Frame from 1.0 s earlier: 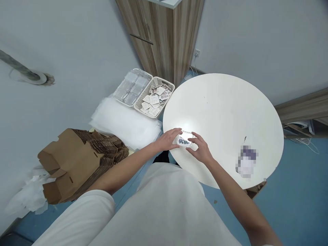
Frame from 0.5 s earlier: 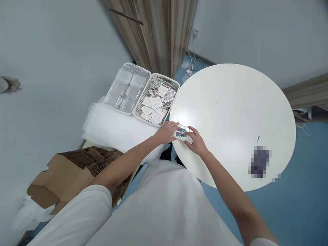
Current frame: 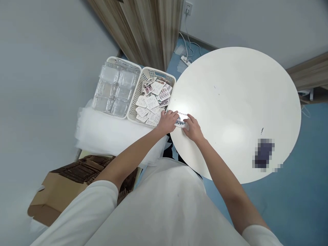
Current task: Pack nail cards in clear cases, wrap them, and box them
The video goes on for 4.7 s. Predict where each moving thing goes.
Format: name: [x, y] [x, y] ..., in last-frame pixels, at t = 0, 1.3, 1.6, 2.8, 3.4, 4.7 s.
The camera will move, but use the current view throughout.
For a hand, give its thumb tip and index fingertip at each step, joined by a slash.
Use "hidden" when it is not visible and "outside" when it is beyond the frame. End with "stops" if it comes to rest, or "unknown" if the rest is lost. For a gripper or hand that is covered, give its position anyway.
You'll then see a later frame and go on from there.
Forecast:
left hand: [174, 124]/[179, 119] [173, 126]/[176, 120] [175, 132]/[176, 123] [136, 168]/[130, 158] [124, 143]/[122, 140] [125, 141]/[127, 144]
right hand: [184, 129]/[183, 121] [181, 130]/[182, 123] [186, 133]/[187, 126] [144, 159]/[141, 155] [134, 144]/[131, 135] [133, 142]/[129, 136]

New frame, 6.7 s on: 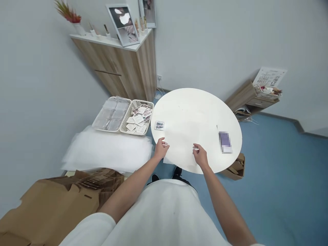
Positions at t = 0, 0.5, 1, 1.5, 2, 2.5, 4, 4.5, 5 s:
clear plastic case with nail card: [159, 126] [159, 126] [159, 126] [159, 126] [159, 126] [159, 126] [194, 149] [193, 152] [192, 152]
white foam wrapping sheet: [180, 145] [187, 147] [184, 148] stops
left hand: [168, 146]/[164, 138] [183, 146]/[180, 139] [186, 151]/[186, 144] [186, 150]/[185, 142] [168, 138]/[162, 129] [156, 133]/[153, 126] [190, 151]/[192, 147] [189, 156]/[191, 151] [189, 162]/[191, 153]
right hand: [195, 150]/[193, 145] [206, 150]/[203, 146] [203, 154]/[200, 149] [203, 152]/[201, 148] [182, 143]/[182, 137] [162, 132]/[164, 127] [201, 157]/[197, 152] [199, 160]/[195, 156] [195, 160]/[194, 153]

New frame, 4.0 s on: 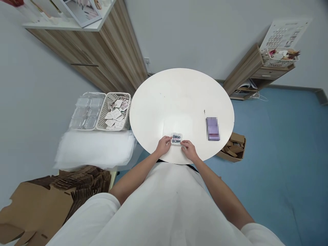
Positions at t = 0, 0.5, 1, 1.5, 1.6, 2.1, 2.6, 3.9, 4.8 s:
left hand: [170, 142]/[173, 138] [170, 148]/[173, 142] [171, 153]/[173, 145] [170, 151]/[173, 144] [170, 150]/[173, 144] [173, 147]/[174, 144] [172, 138]/[173, 138] [172, 141]/[178, 135] [176, 153]/[182, 139]
right hand: [182, 148]/[179, 143] [182, 151]/[178, 147] [178, 151]/[177, 144] [177, 150]/[176, 142] [177, 150]/[177, 142] [182, 147]/[179, 142] [184, 139]/[182, 137] [184, 134]/[182, 133] [187, 139]/[194, 136]

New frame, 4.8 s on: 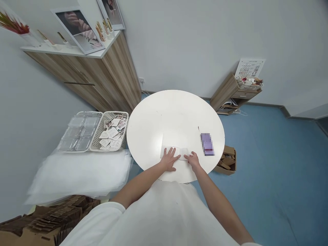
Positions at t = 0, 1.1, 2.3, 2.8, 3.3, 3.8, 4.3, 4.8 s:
white foam wrapping sheet: [177, 149] [175, 148] [173, 149] [174, 151] [170, 153] stops
left hand: [176, 171]/[180, 155] [176, 166]/[177, 155] [166, 163]/[159, 158] [169, 162]/[168, 164] [165, 164]/[163, 167] [170, 168]/[172, 169] [170, 168]/[172, 164] [170, 167]/[173, 160]
right hand: [185, 155]/[191, 151] [178, 156]/[178, 157] [178, 161]/[177, 155] [180, 165]/[177, 157] [175, 164]/[173, 159] [175, 164]/[174, 163] [174, 161]/[174, 158] [175, 166]/[176, 158]

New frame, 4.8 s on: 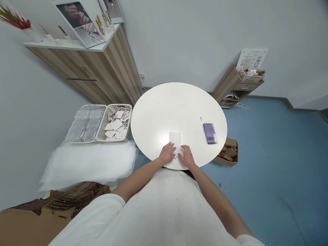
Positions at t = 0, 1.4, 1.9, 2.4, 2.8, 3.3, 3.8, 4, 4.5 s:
clear plastic case with nail card: hidden [177, 148] [176, 147] [177, 147] [176, 147] [159, 137] [140, 123] stops
white foam wrapping sheet: [175, 144] [177, 147] [176, 147] [176, 146] [176, 147] [159, 137] [141, 123] stops
left hand: [174, 155]/[176, 149] [173, 150]/[172, 148] [171, 149]/[171, 144] [171, 148]/[172, 147] [172, 152]/[168, 147] [156, 146]/[154, 139] [140, 131]/[137, 125] stops
right hand: [179, 155]/[180, 147] [182, 151]/[181, 148] [181, 152]/[180, 147] [180, 158]/[180, 147] [181, 154]/[181, 146] [162, 143]/[163, 137] [142, 129]/[145, 124] [142, 129]/[145, 123] [143, 132]/[148, 125]

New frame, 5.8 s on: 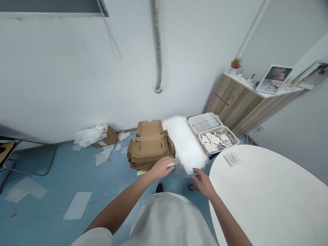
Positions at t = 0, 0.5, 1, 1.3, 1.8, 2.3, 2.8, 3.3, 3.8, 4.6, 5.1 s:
flat brown cardboard box blank: [150, 140] [150, 140] [152, 140] [151, 141] [152, 137] [153, 140] [167, 146] [203, 164] [250, 225] [258, 220] [255, 219]
left hand: [174, 167]/[177, 161] [150, 157]/[151, 151] [149, 157]/[151, 156] [148, 153]/[149, 157] [146, 150]/[147, 152] [147, 159]/[148, 162] [148, 155]/[143, 142] [180, 162]/[182, 148] [234, 202]/[235, 187] [238, 195]/[240, 188] [224, 212]/[240, 209]
right hand: [194, 176]/[192, 168] [165, 160]/[166, 148] [160, 154]/[163, 146] [154, 163]/[154, 157] [167, 146]/[174, 142] [169, 142]/[173, 140] [187, 147]/[192, 143] [237, 194]/[242, 189] outside outside outside

